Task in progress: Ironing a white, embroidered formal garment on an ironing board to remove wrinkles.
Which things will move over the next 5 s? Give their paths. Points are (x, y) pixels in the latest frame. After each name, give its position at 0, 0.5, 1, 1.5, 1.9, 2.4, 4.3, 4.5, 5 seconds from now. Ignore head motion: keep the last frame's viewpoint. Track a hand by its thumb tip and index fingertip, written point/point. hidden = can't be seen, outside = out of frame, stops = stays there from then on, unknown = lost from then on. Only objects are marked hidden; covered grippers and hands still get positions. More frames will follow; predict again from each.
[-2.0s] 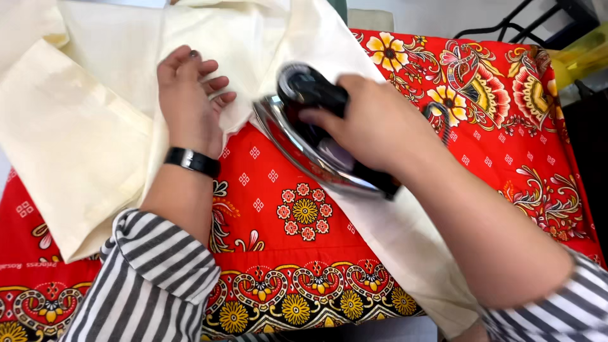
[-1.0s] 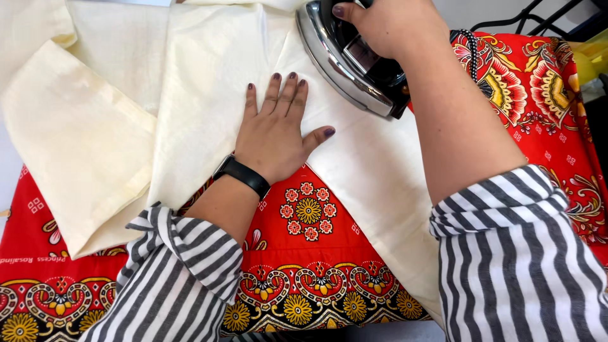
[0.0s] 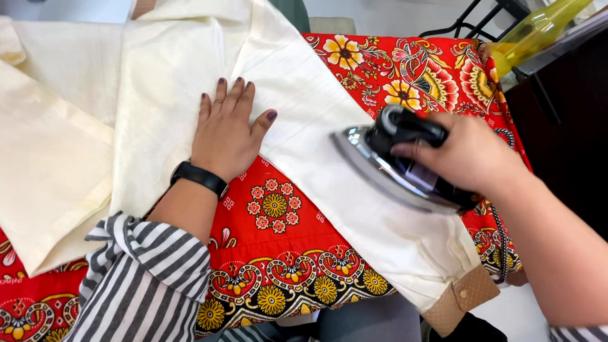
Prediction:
black and chrome clothes iron: (404, 166) (459, 108) (497, 102) stops
cream-white long-sleeved formal shirt: (171, 109) (171, 109) (235, 136) (257, 152) (282, 155) (306, 171) (249, 160) (302, 14) (233, 147)
left hand: (270, 112)/(251, 85) (306, 191)/(317, 138) (412, 338)/(412, 341) (264, 70)/(255, 38) (352, 53)/(369, 10) unknown
right hand: (396, 151)/(415, 144) (451, 75)/(490, 76) (371, 126)/(378, 106) (438, 269)/(434, 215) (434, 279)/(431, 240) (487, 269)/(488, 235) (466, 260)/(455, 251) outside (543, 314)/(534, 300)

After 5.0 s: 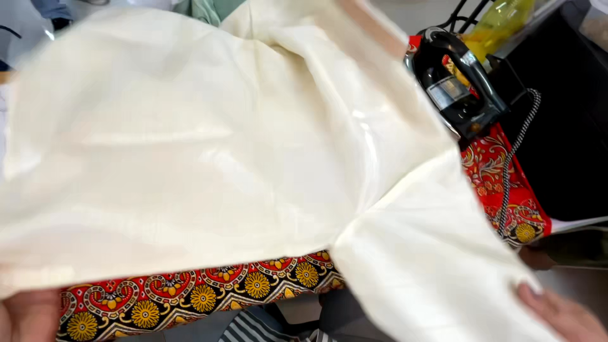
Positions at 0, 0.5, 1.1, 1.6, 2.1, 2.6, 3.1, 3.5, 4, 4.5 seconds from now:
black and chrome clothes iron: (451, 87) (451, 87) (451, 87) (451, 87) (442, 91) (364, 159) (414, 113) (416, 161) (437, 119) (398, 98)
cream-white long-sleeved formal shirt: (228, 157) (260, 158) (297, 160) (228, 154) stops
right hand: (525, 290)/(522, 279) (503, 183)/(511, 177) (468, 149)/(475, 150) (477, 132)/(478, 123) (447, 64)/(472, 58) (376, 132)/(404, 115) (411, 82)/(445, 82) (429, 144)/(437, 137) (439, 89)/(475, 88) (392, 65)/(427, 67)

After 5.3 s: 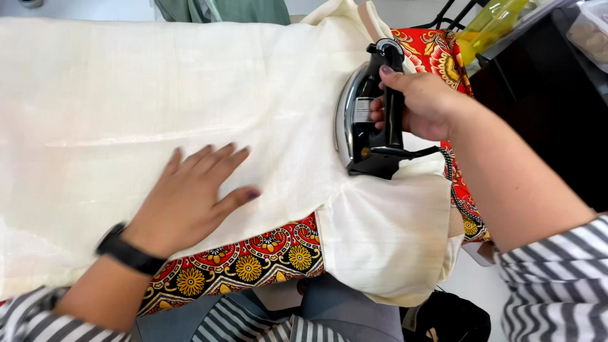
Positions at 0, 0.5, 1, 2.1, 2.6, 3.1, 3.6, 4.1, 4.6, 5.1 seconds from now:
black and chrome clothes iron: (369, 114) (382, 116) (402, 125) (112, 181) (257, 132) (393, 94) (326, 159) (197, 97) (191, 206) outside
left hand: (260, 193)/(253, 148) (411, 117)/(389, 62) (447, 100)/(416, 95) (116, 141)/(88, 158) (278, 109)/(234, 118) (435, 64)/(391, 73) (354, 144)/(311, 145) (215, 46)/(172, 81) (187, 185)/(140, 201) outside
right hand: (383, 69)/(382, 88) (488, 239)/(477, 233) (429, 291)/(423, 285) (385, 145)/(407, 121) (422, 94)/(432, 74) (457, 79)/(442, 77) (393, 120)/(386, 96) (366, 144)/(356, 110) (373, 140)/(363, 108) (372, 142)/(364, 112)

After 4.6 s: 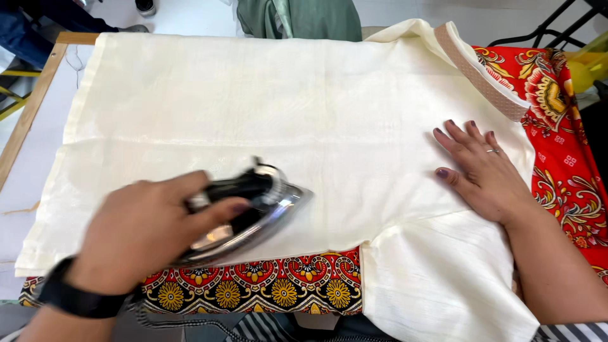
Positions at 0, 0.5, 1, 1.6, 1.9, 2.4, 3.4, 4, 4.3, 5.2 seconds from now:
black and chrome clothes iron: (237, 220) (49, 124) (192, 105) (328, 174) (309, 209) (438, 168) (320, 199) (330, 98) (332, 159) (520, 166)
left hand: (236, 202)/(193, 210) (20, 62)/(36, 60) (189, 29)/(160, 90) (377, 135)/(316, 162) (339, 181)/(278, 204) (511, 132)/(438, 148) (356, 163)/(300, 191) (360, 30)/(311, 78) (374, 112)/(317, 148) outside/(525, 136)
right hand: (439, 173)/(432, 134) (438, 174)/(432, 138) (476, 151)/(477, 124) (509, 134)/(513, 118) (521, 135)/(546, 131) (582, 132)/(595, 121) (477, 155)/(482, 129) (477, 156)/(491, 127) (514, 142)/(525, 118) outside

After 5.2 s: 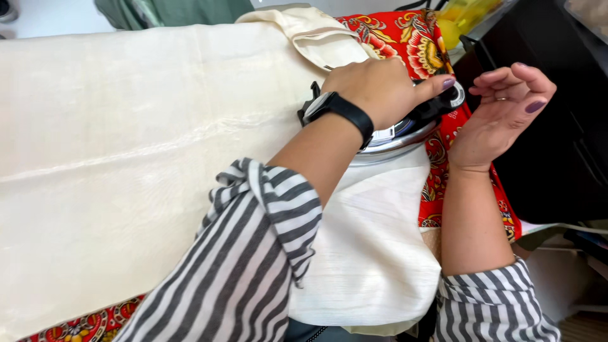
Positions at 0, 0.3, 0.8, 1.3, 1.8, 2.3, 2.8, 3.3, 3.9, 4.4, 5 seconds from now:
black and chrome clothes iron: (389, 128) (370, 141) (103, 255) (74, 143) (355, 89) (335, 158) (97, 225) (24, 115) (163, 249) (149, 104) (141, 213)
left hand: (451, 76)/(392, 97) (429, 93)/(367, 115) (105, 201)/(71, 257) (74, 66)/(49, 140) (407, 29)/(358, 57) (394, 106)/(342, 130) (95, 162)/(62, 226) outside (189, 213)/(127, 249) (153, 18)/(129, 85) (176, 150)/(137, 205)
right hand: (542, 102)/(517, 71) (531, 106)/(504, 93) (372, 115)/(408, 68) (418, 97)/(418, 71) (520, 102)/(466, 90) (456, 94)/(452, 90) (351, 131)/(351, 98) (353, 130)/(354, 98) (363, 119)/(370, 89) stops

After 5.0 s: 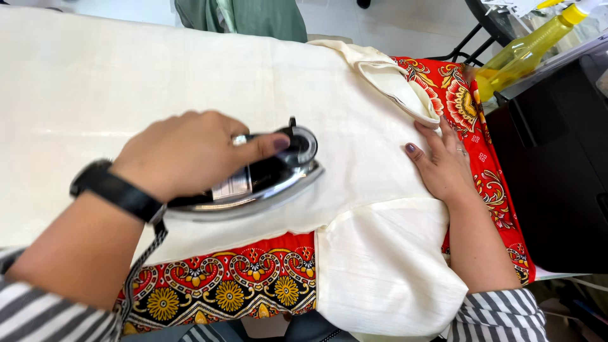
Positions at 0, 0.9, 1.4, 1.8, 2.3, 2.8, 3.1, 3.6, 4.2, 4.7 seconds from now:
black and chrome clothes iron: (242, 181) (67, 106) outside (125, 141) (262, 184) outside outside outside (150, 134) (211, 130)
right hand: (410, 146)/(417, 125) (410, 144)/(417, 124) (414, 145)/(429, 124) (425, 141)/(455, 111) (436, 139)/(451, 118) (441, 139)/(456, 119) (441, 139)/(456, 118) (440, 140)/(454, 118) stops

